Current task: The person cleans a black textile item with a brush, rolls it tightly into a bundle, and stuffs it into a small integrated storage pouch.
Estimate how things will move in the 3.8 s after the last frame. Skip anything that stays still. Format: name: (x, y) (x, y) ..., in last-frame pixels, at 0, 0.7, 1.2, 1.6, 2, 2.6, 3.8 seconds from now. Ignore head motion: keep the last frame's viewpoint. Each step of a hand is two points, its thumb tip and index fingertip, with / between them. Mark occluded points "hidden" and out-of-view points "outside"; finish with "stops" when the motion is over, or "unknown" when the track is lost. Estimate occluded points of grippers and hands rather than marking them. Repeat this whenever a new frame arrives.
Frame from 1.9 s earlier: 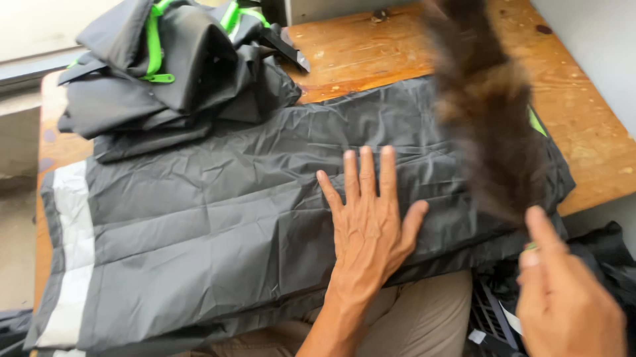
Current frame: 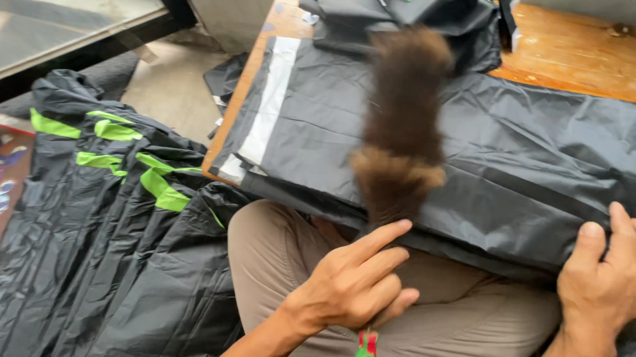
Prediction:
black garment with silver stripe and green trim: (487, 169) (482, 172) (451, 255) (476, 170) (466, 173) (442, 150) (467, 157)
brown feather duster with green floral handle: (397, 174) (267, 130) (215, 264) (292, 26) (426, 116) (492, 191) (618, 192)
left hand: (414, 299)/(381, 294) (327, 196)/(336, 186) (254, 258)/(240, 171) (395, 56)/(363, 62) (486, 250)/(434, 244) (420, 195)/(398, 137) (426, 199)/(409, 142)
right hand: (594, 233)/(620, 212) (580, 309)/(559, 261) outside (563, 163)/(599, 124) (526, 176)/(563, 150) (528, 326)/(530, 292) (635, 340)/outside

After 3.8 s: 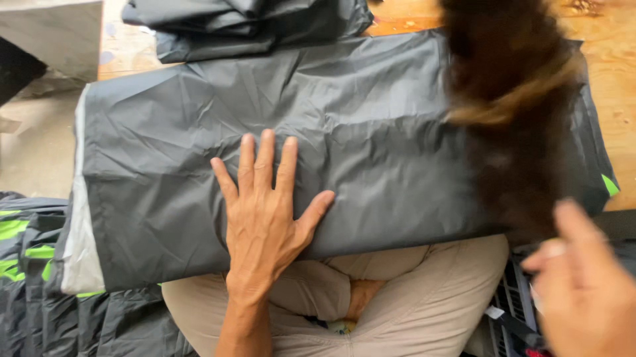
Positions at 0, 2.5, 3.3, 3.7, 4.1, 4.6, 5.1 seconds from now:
black garment with silver stripe and green trim: (338, 159) (361, 149) (326, 160) (349, 162) (346, 161) (338, 161) (361, 157)
brown feather duster with green floral handle: (512, 119) (239, 138) (583, 130) (497, 133) outside (407, 167) (64, 268)
left hand: (333, 200)/(292, 149) (291, 238)/(285, 228) (300, 250)/(320, 192) (304, 259)/(326, 195) (308, 257)/(330, 195) (399, 284)/(399, 245) (130, 334)/(158, 327)
right hand: (560, 256)/(568, 210) (302, 262)/(279, 212) (571, 249)/(594, 209) (548, 241)/(551, 204) (603, 245)/(619, 215) (425, 318)/(408, 277) (460, 202)/(463, 179)

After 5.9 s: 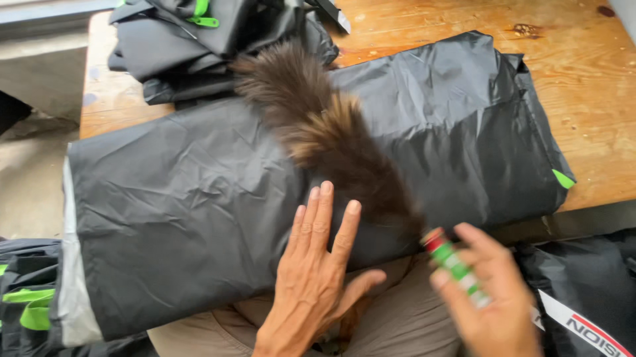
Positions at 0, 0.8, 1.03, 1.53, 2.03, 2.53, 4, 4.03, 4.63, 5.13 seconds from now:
black garment with silver stripe and green trim: (313, 188) (313, 181) (305, 180) (310, 207) (315, 174) (287, 175) (298, 177) (298, 177) (295, 179) (292, 179)
brown feather duster with green floral handle: (343, 154) (567, 72) (567, 72) (567, 72) hidden hidden hidden hidden hidden hidden
left hand: (383, 276)/(359, 211) (333, 249)/(354, 212) (328, 247)/(341, 227) (191, 340)/(209, 292) (151, 109)/(125, 109) (297, 291)/(283, 215) (224, 217)/(204, 215) (224, 219)/(207, 211) (225, 229)/(227, 234) (191, 289)/(202, 234)
right hand: (438, 285)/(454, 237) (441, 264)/(492, 188) (450, 240)/(448, 204) (516, 239)/(480, 214) (539, 34)/(513, 21) (397, 241)/(388, 149) (411, 171)/(440, 157) (411, 170)/(438, 157) (414, 169)/(435, 164) (449, 209)/(424, 176)

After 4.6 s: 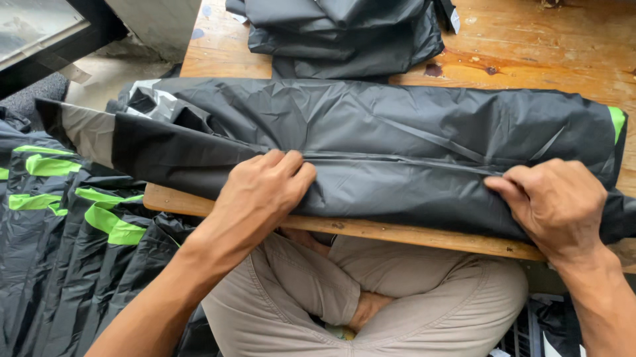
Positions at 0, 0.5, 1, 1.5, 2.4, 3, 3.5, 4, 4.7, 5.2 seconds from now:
black garment with silver stripe and green trim: (373, 159) (372, 158) (357, 222) (360, 199) (348, 187) (349, 181) (366, 188) (352, 189) (320, 178) (307, 172)
left hand: (296, 185)/(298, 190) (252, 230)/(278, 183) (184, 227)/(218, 211) (239, 178)/(243, 176) (246, 148)/(248, 150) (404, 193)/(407, 147) (404, 197)/(402, 153) (410, 213)/(420, 171) (401, 186)/(392, 190) (382, 194)/(370, 125)
right hand: (491, 184)/(514, 185) (514, 235)/(501, 194) (570, 261)/(534, 242) (532, 224)/(526, 212) (430, 159)/(436, 153) (410, 154)/(419, 149) (453, 176)/(482, 133) (537, 231)/(542, 257) (464, 212)/(468, 180) (432, 214)/(389, 192)

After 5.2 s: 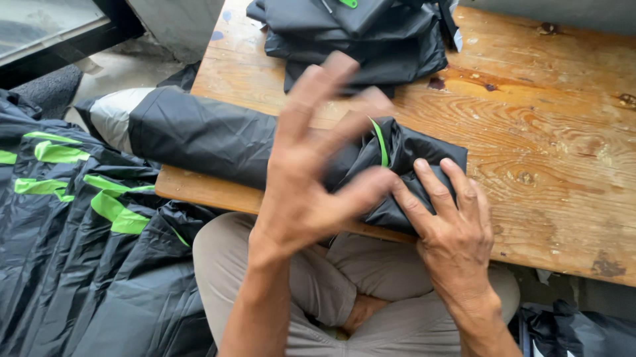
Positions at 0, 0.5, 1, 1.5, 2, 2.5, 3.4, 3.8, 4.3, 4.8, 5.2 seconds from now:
black garment with silver stripe and green trim: (318, 164) (302, 155) (311, 156) (428, 157) (467, 166) (435, 176) (458, 218) (392, 237) (391, 175) (378, 177) (381, 173)
left hand: (391, 178)/(384, 115) (366, 190)/(368, 148) (298, 197)/(234, 194) (355, 188)/(363, 155) (434, 191)/(413, 146) (474, 124)/(406, 94) (400, 206)/(431, 176) (367, 258)/(386, 252) (376, 177)/(354, 149) (360, 157)/(353, 154) (364, 141)/(368, 105)
right hand: (433, 209)/(394, 185) (327, 183)/(365, 137) (323, 173)/(347, 144) (391, 217)/(387, 197) (608, 138)/(601, 123) (477, 121)/(511, 101) (508, 236)/(523, 219) (437, 272)/(442, 261) (415, 148)/(431, 178) (376, 133)/(389, 161) (386, 133)/(381, 119)

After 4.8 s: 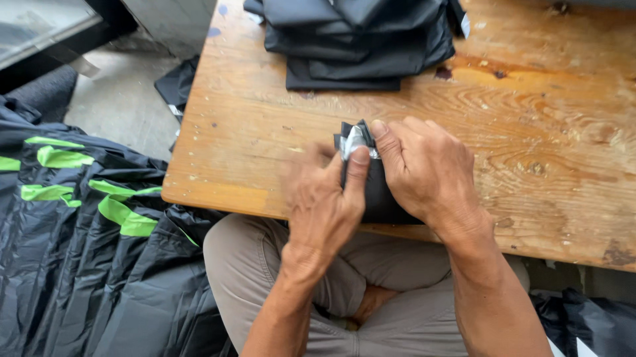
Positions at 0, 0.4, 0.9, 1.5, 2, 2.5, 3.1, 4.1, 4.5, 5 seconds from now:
black garment with silver stripe and green trim: (383, 178) (385, 172) (381, 161) (387, 173) (392, 175) (389, 178) (391, 179) (390, 185) (382, 179) (376, 182)
left hand: (364, 161)/(356, 155) (367, 140)/(370, 103) (359, 125)/(369, 114) (357, 131)/(361, 137) (356, 132)/(363, 141) (356, 136)/(363, 143) (357, 139)/(364, 144) (358, 139)/(364, 146) (368, 107)/(370, 85) outside
right hand: (380, 133)/(393, 160) (389, 130)/(383, 115) (386, 123)/(394, 141) (376, 139)/(396, 155) (384, 129)/(405, 155) (375, 182)/(383, 164) (379, 187)/(392, 169) (391, 214)/(390, 171) (387, 202)/(374, 167) (399, 211)/(375, 150)

